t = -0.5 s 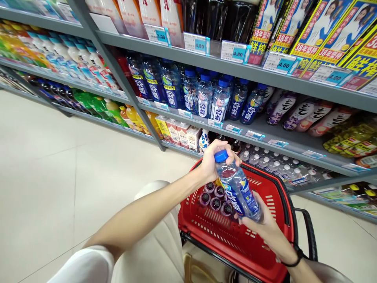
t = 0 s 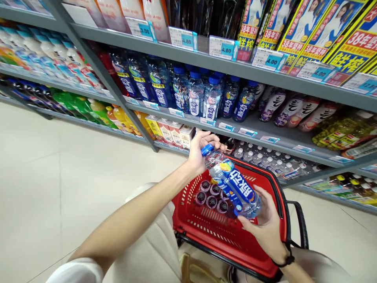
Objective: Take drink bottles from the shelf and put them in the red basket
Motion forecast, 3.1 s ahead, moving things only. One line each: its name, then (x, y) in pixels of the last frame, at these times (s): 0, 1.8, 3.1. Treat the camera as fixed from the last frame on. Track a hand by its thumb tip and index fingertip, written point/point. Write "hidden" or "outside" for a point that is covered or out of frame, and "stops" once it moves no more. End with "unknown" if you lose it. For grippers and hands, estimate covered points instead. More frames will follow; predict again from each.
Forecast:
clear blue drink bottle with blue cap: (234, 184) (240, 214) (239, 218)
left hand: (210, 131)/(217, 141) (260, 228)/(261, 221) (203, 223)/(196, 225)
right hand: (238, 215)/(252, 189) (269, 209)/(269, 206) unknown

